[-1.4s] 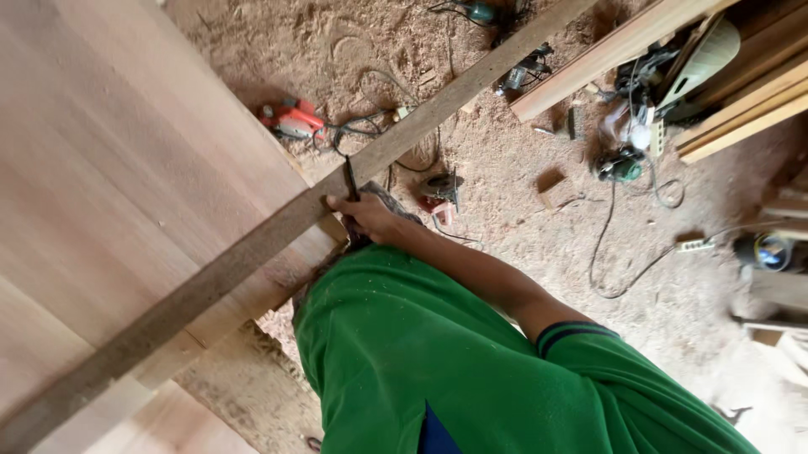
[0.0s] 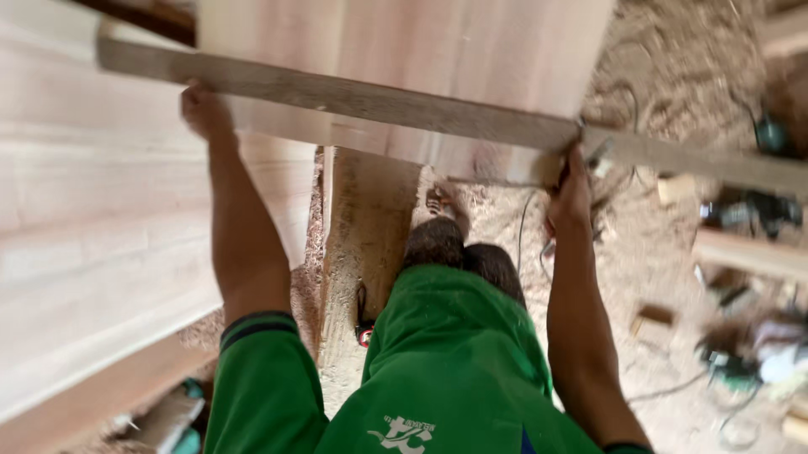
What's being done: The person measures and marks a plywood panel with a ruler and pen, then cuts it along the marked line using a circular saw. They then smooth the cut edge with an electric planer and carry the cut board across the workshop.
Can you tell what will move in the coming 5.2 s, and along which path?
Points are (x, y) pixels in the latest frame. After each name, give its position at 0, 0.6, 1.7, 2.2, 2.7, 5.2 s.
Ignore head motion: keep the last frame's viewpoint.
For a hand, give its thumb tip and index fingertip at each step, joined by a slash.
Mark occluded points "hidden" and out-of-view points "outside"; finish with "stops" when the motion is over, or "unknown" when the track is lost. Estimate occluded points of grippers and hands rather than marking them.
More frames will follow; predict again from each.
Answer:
long wooden straightedge: (530, 129) (512, 150) (483, 150) (431, 132) (481, 144) (480, 127)
black pen: (563, 174) (584, 176) hidden hidden (582, 194) (594, 170)
left hand: (176, 51)/(197, 60) (183, 76)/(206, 85) (221, 92)/(194, 97) (179, 80)/(189, 83) (180, 80)/(192, 85) unknown
right hand: (582, 135)/(570, 126) (568, 148)/(558, 151) (600, 321)/(593, 318) unknown

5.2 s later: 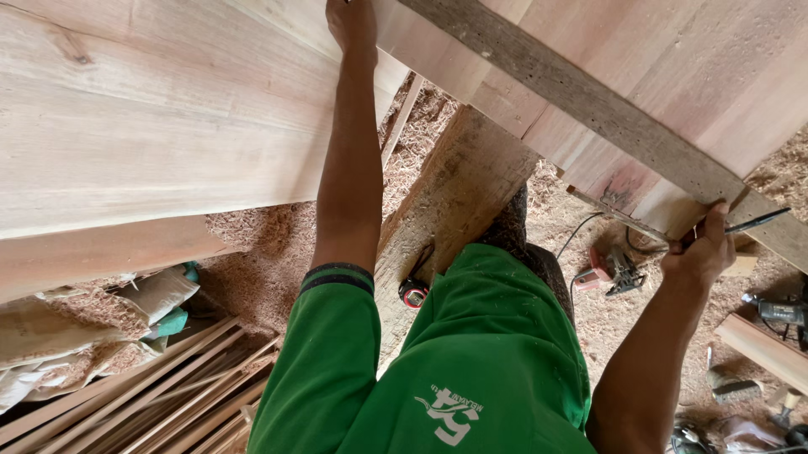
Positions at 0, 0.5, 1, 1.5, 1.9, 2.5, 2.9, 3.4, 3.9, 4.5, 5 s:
long wooden straightedge: (631, 129) (634, 130) (650, 148) (644, 156) (636, 148) (634, 138) (615, 115) (590, 96) (621, 126) (623, 142) (604, 147)
black pen: (750, 223) (749, 223) (748, 221) (730, 243) (733, 246) (642, 182) (414, 43) outside (472, 73) (624, 172) (696, 236)
right hand: (728, 201)/(712, 209) (732, 196)/(714, 210) (734, 191)/(715, 198) (747, 209)/(714, 218) (756, 211)/(721, 221) (636, 168)/(619, 169) (405, 40)/(407, 30) outside (467, 73)/(469, 71) (623, 170)/(621, 170) (702, 231)/(689, 232)

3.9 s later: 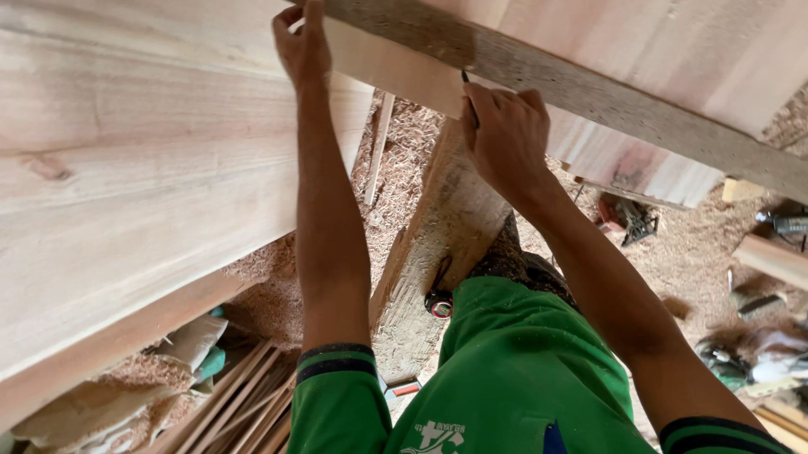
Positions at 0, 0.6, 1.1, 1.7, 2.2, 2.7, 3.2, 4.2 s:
long wooden straightedge: (631, 113) (612, 118) (584, 118) (645, 128) (579, 188) (573, 239) (696, 275) (172, 411)
black pen: (470, 98) (644, 167) (722, 207) (777, 229) (800, 264) outside outside outside
left hand: outside outside outside outside (289, 81)/(266, 74) (270, 250)/(262, 210) (439, 337)/(444, 300) (359, 453)/(354, 439)
right hand: (465, 101)/(466, 96) (643, 166)/(640, 164) (728, 203)/(713, 204) outside/(802, 193) outside/(803, 235) outside/(801, 288) outside outside

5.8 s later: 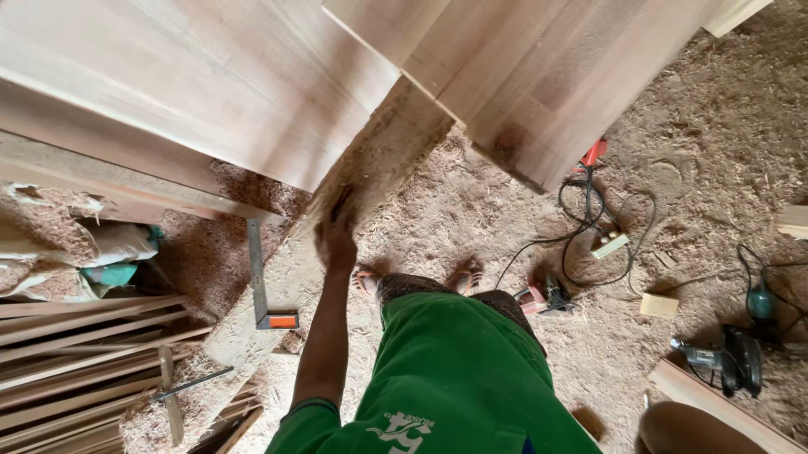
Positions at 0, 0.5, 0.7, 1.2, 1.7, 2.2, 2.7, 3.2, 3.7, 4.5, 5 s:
wide wooden panel: (543, 57) (543, 57) (543, 57) (513, 24) (523, 0) outside outside outside outside (466, 23) (466, 23)
red circular saw: (544, 298) (544, 298) (544, 298) (544, 298) (544, 298) (544, 298) (544, 298) (544, 298) (544, 298) (540, 296) (558, 313)
red and black tape measure: (338, 217) (299, 254) (299, 254) (299, 254) (299, 254) (299, 254) (299, 254) hidden hidden hidden hidden
left hand: (344, 223)/(348, 205) (339, 217)/(316, 199) (370, 163)/(356, 144) outside (368, 6)/outside (523, 149)/(507, 162) (657, 101)/(649, 110) (476, 23)/(437, 8) (469, 36)/(458, 8) unknown

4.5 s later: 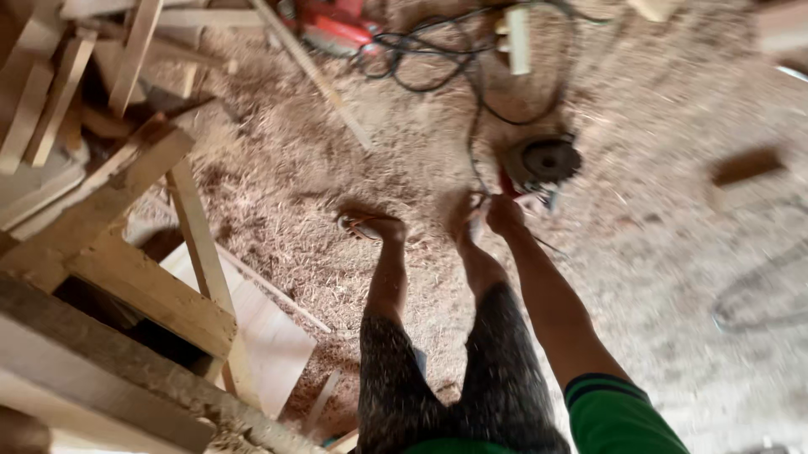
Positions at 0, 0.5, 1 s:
red circular saw: (537, 172) (571, 166) (584, 126)
right hand: (480, 201)/(485, 194) (492, 188)/(488, 171) (534, 191)/(551, 142)

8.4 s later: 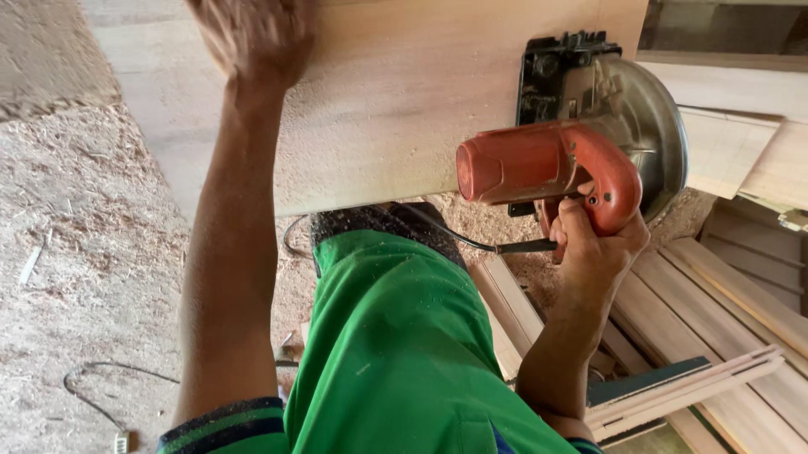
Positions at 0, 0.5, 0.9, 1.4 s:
red circular saw: (578, 149) (582, 114) (590, 89) (593, 64)
right hand: (568, 199)/(583, 186) (578, 170)/(589, 156) (583, 151)/(598, 133) (588, 133)/(602, 116)

